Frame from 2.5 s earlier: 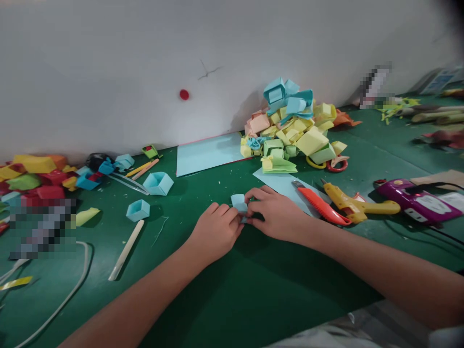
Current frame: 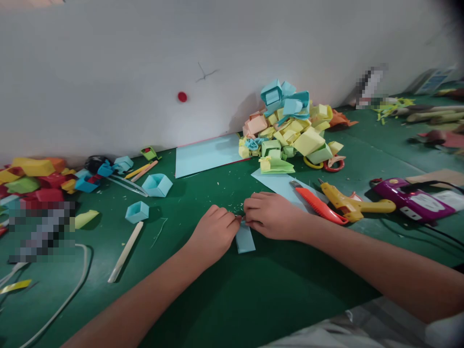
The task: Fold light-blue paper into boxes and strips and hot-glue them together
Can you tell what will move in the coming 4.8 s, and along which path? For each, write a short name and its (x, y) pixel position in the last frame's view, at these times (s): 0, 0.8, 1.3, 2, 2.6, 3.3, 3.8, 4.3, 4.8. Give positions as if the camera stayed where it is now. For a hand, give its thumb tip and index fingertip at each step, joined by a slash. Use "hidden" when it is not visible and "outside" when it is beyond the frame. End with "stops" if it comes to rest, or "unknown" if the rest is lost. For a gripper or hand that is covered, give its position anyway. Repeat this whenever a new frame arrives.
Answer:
light-blue paper strip: (245, 238) (246, 238) (246, 239) (246, 238) (240, 212) (243, 217) (245, 216) stops
left hand: (239, 223)/(236, 228) (237, 231)/(238, 234) (235, 227)/(240, 231) (237, 227)/(241, 225) (234, 215)/(236, 216) (241, 229)/(243, 231) (244, 226)/(242, 228) (242, 226)/(240, 228) (244, 223)/(240, 222)
right hand: (247, 220)/(249, 222) (251, 222)/(250, 227) (249, 221)/(246, 223) (250, 224)/(248, 224) (249, 214)/(244, 213) (254, 226)/(251, 229) (252, 224)/(253, 229) (254, 223)/(254, 226) (251, 221)/(253, 223)

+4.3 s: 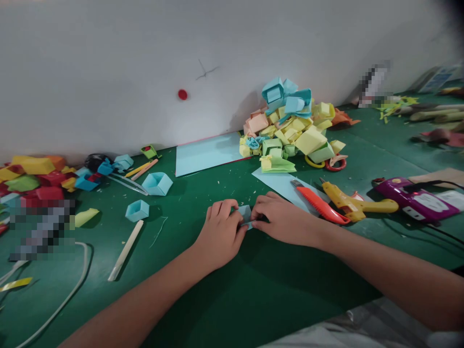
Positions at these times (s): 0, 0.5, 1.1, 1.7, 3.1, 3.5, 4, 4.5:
light-blue paper strip: (245, 215) (245, 212) (244, 211) (245, 211) (250, 227) (250, 231) (255, 232) (250, 232)
left hand: (242, 225)/(240, 227) (244, 222)/(240, 221) (243, 219)/(241, 221) (242, 223)/(240, 220) (243, 220)/(245, 222) (239, 223)/(238, 230) (246, 233)/(246, 235) (241, 227)/(242, 230)
right hand: (254, 222)/(255, 225) (252, 221)/(253, 223) (253, 218)/(249, 217) (254, 216)/(250, 218) (249, 217)/(251, 219) (252, 223)/(250, 220) (254, 224)/(254, 224) (254, 222)/(257, 225)

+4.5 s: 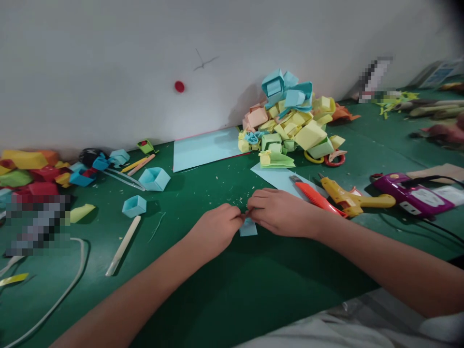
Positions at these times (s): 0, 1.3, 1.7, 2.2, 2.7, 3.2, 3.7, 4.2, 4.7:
light-blue paper strip: (248, 227) (247, 228) (247, 228) (243, 217) (245, 214) (244, 218) (249, 219) (246, 215) (244, 215)
left hand: (239, 222)/(240, 225) (240, 223)/(245, 217) (240, 224)/(241, 222) (238, 217)/(240, 220) (239, 214)/(239, 219) (242, 220)/(243, 222) (242, 223)/(240, 230) (243, 223)/(245, 229) (245, 226)/(244, 223)
right hand: (252, 218)/(255, 221) (251, 219)/(251, 220) (251, 223)/(250, 219) (252, 215)/(249, 217) (250, 214)/(246, 214) (251, 218)/(249, 219) (254, 224)/(250, 222) (254, 220)/(249, 220) (251, 219)/(247, 218)

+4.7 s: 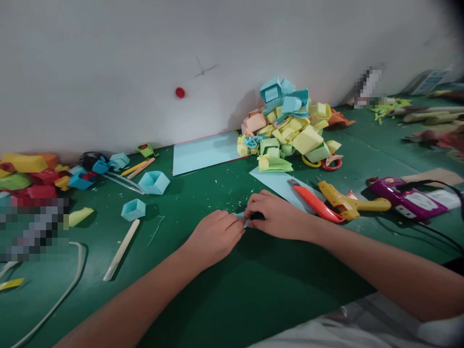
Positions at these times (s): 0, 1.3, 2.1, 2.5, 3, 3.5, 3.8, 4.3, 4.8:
light-blue paper strip: (243, 218) (241, 218) (243, 224) stops
left hand: (244, 229)/(244, 227) (240, 225)/(239, 223) (239, 220)/(239, 226) (241, 225)/(240, 224) (242, 227)/(233, 235) (242, 231)/(233, 244) (242, 235)/(235, 241) (241, 232)/(239, 233) (240, 233)/(238, 231)
right hand: (250, 223)/(246, 222) (246, 217)/(246, 218) (248, 223)/(246, 222) (251, 222)/(249, 223) (248, 226)/(250, 227) (250, 226)/(255, 229) (252, 227)/(255, 230) (253, 227)/(248, 225) (255, 227)/(250, 227)

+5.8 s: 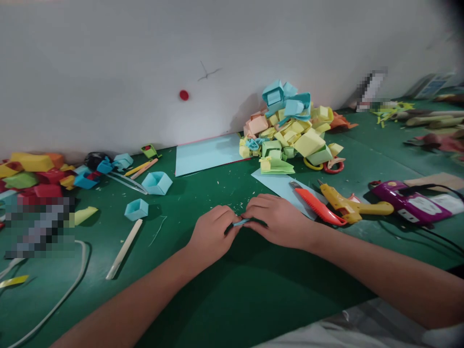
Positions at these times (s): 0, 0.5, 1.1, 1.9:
left hand: (239, 222)/(238, 227) (240, 222)/(240, 227) (246, 227)/(238, 233) (239, 225)/(246, 214)
right hand: (246, 223)/(243, 221) (248, 219)/(249, 220) (248, 226)/(247, 227) (242, 224)/(248, 230)

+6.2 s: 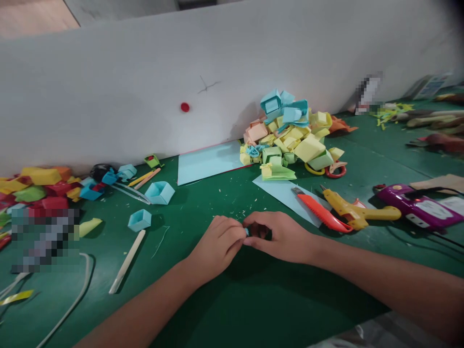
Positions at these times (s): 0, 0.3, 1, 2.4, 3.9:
light-blue paper strip: (246, 232) (238, 235) (242, 232) (232, 204) (235, 219)
left hand: (242, 236)/(242, 242) (241, 235)/(238, 228) (242, 230)/(241, 233) (228, 206)/(233, 204) (235, 224)/(240, 213)
right hand: (245, 240)/(244, 232) (248, 234)/(244, 231) (250, 230)/(248, 232) (235, 203)/(233, 207) (247, 219)/(233, 202)

